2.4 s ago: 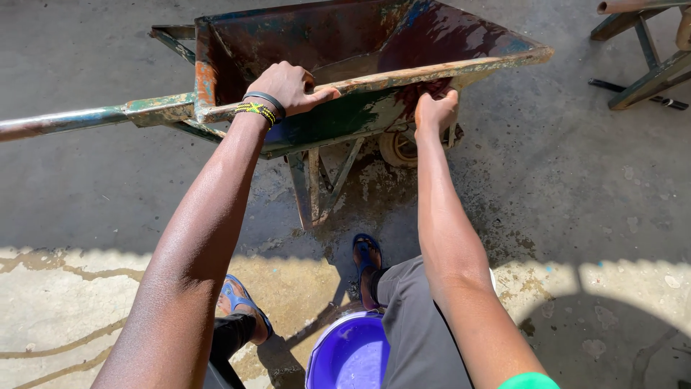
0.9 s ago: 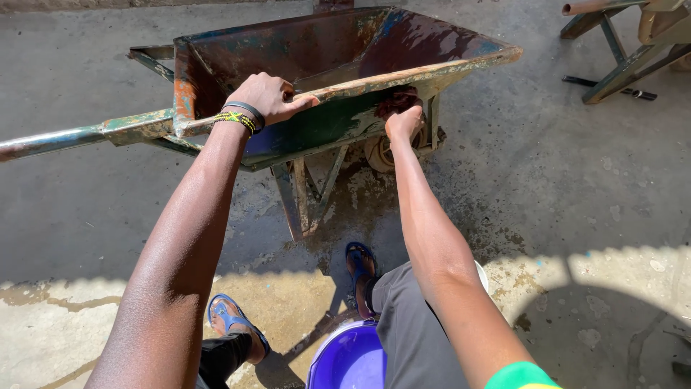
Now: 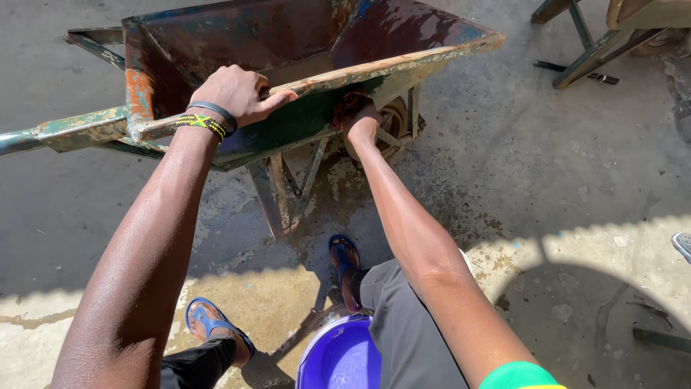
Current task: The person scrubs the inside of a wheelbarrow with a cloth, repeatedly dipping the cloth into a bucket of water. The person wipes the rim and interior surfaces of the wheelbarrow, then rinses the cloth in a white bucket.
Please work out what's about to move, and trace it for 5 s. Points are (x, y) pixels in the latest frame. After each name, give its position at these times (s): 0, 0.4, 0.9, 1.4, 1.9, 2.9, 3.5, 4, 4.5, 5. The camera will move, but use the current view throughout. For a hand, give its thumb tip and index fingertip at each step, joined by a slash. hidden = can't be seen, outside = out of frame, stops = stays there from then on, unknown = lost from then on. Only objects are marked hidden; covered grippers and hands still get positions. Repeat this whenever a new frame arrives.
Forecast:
maroon cloth: (351, 108) (356, 112) (318, 137) (321, 136) (339, 115) (360, 129) (390, 107) (405, 102) (430, 83) (391, 86)
left hand: (295, 95)/(249, 105) (292, 99)/(252, 108) (295, 101)/(264, 107) (300, 97)/(265, 105) (298, 104)/(268, 111) (293, 120)/(260, 126) (325, 123)/(287, 113) (345, 111)/(320, 101) (341, 116)/(322, 97) (341, 105)/(319, 90)
right hand: (352, 112)/(354, 116) (347, 112)/(368, 115) (313, 136)/(327, 126) (317, 140)/(331, 128) (341, 108)/(347, 113) (357, 128)/(363, 124) (385, 103)/(399, 106) (410, 90)/(417, 93) (441, 74)/(447, 82) (390, 87)/(402, 81)

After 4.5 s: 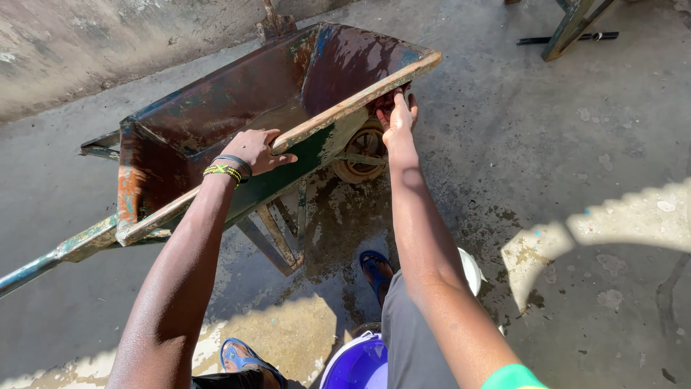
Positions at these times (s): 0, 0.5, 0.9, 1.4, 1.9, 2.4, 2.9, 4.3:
maroon cloth: (391, 103) (346, 118) (404, 99) (405, 95) (343, 124) (369, 117) (394, 106) (360, 125)
right hand: (396, 92)/(408, 96) (344, 120)/(357, 110) (406, 91)/(415, 93) (402, 100)/(423, 90) (345, 135)/(347, 120) (374, 123)/(378, 116) (393, 112)/(410, 102) (359, 139)/(369, 139)

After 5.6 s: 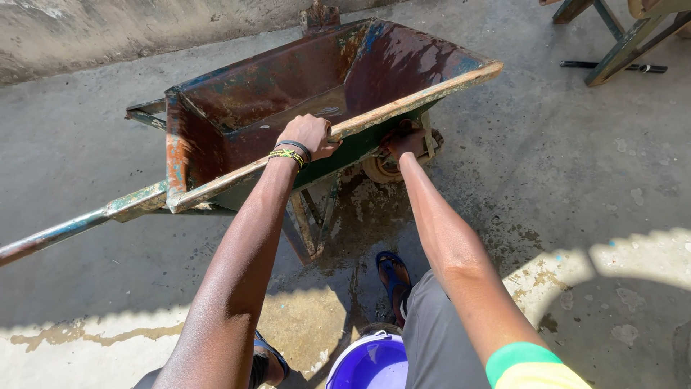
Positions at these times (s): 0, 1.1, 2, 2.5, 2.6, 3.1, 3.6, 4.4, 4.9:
maroon cloth: (396, 134) (372, 158) (396, 133) (385, 135) (384, 134) (351, 152) (332, 172) (268, 223) (338, 178)
left hand: (335, 149)/(325, 138) (330, 140)/(324, 134) (324, 131)/(324, 132) (336, 143)/(322, 132) (318, 149)/(299, 143) (235, 165)/(218, 157) (220, 166)/(211, 154) (223, 173)/(213, 161) (223, 174)/(214, 162)
right hand: (382, 137)/(410, 133) (377, 148)/(384, 144) (408, 123)/(404, 124) (384, 128)/(385, 128) (384, 128)/(384, 128) (357, 142)/(359, 143) (327, 168)/(332, 167) (262, 205)/(261, 219) (341, 169)/(336, 172)

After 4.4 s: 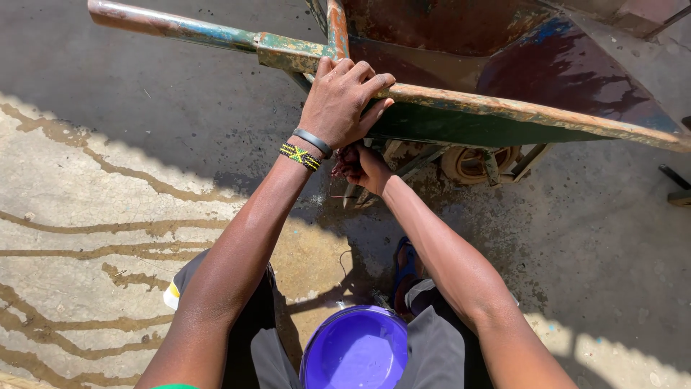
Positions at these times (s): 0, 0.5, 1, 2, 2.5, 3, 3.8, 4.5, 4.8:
maroon cloth: (348, 163) (428, 157) (378, 159) (418, 163) (460, 166) (434, 161) (431, 168) (464, 163) (443, 163)
right hand: (352, 142)/(343, 155) (435, 151)/(430, 151) (385, 140)/(381, 146) (432, 154)/(422, 158) (474, 156)/(466, 152) (448, 150)/(440, 152) (439, 154)/(438, 157) (468, 154)/(467, 155) (450, 162)/(446, 155)

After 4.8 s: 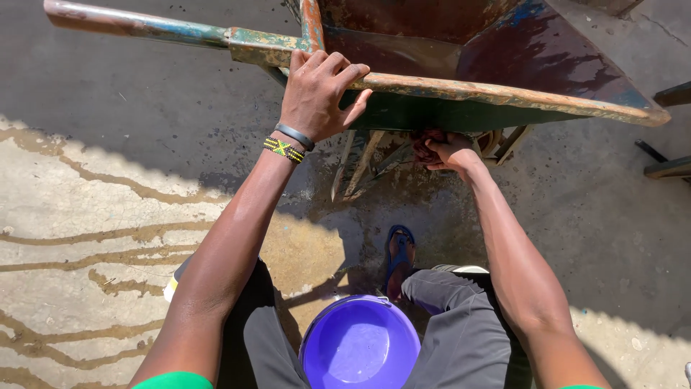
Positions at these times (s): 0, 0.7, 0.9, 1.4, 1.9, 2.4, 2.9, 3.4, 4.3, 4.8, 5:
maroon cloth: (428, 147) (357, 155) (349, 171) (347, 172) (343, 182) (341, 188) (336, 203) (377, 184) (349, 202) (466, 131) (511, 158)
left hand: (370, 88)/(366, 69) (369, 102)/(360, 81) (366, 107)/(358, 84) (369, 104)/(361, 82) (365, 102)/(359, 80) (363, 103)/(357, 81) (369, 101)/(362, 78) (370, 96)/(363, 76) (370, 95)/(365, 76) (370, 99)/(368, 79) (369, 105)/(367, 89)
right hand: (434, 146)/(430, 139) (357, 141)/(357, 134) (350, 161)/(350, 159) (349, 162)/(347, 164) (350, 170)/(352, 171) (354, 179)/(351, 178) (338, 195)/(340, 192) (390, 177)/(386, 174) (351, 203)/(353, 199) (493, 128)/(498, 135) (538, 150)/(528, 140)

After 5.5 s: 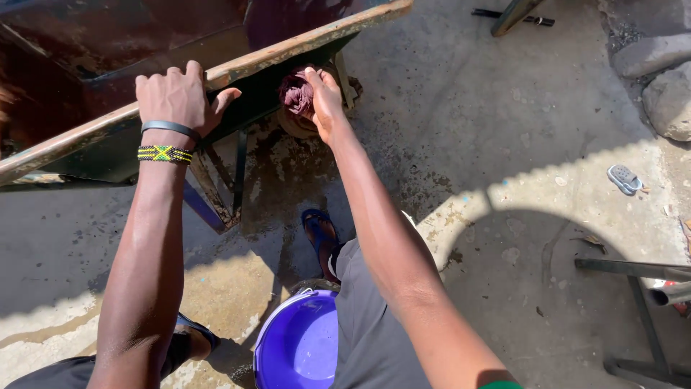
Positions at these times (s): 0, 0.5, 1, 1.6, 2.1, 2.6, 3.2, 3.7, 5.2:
maroon cloth: (298, 94) (328, 93) (335, 95) (305, 99) (295, 111) (301, 104) (298, 110) (286, 111) (296, 108)
left hand: (241, 91)/(193, 82) (281, 85)/(252, 69) (268, 79)/(243, 75) (238, 77)/(229, 69) (227, 75)/(225, 70) (225, 66)/(229, 64) (239, 69)/(230, 59) (246, 70)/(229, 58) (232, 59)/(232, 58)
right hand: (311, 70)/(322, 70) (340, 66)/(352, 75) (336, 82)/(352, 83) (327, 87)/(337, 96) (303, 101)/(298, 91) (301, 95)/(303, 89) (294, 103)/(298, 96) (281, 108)/(290, 101) (293, 101)/(298, 91)

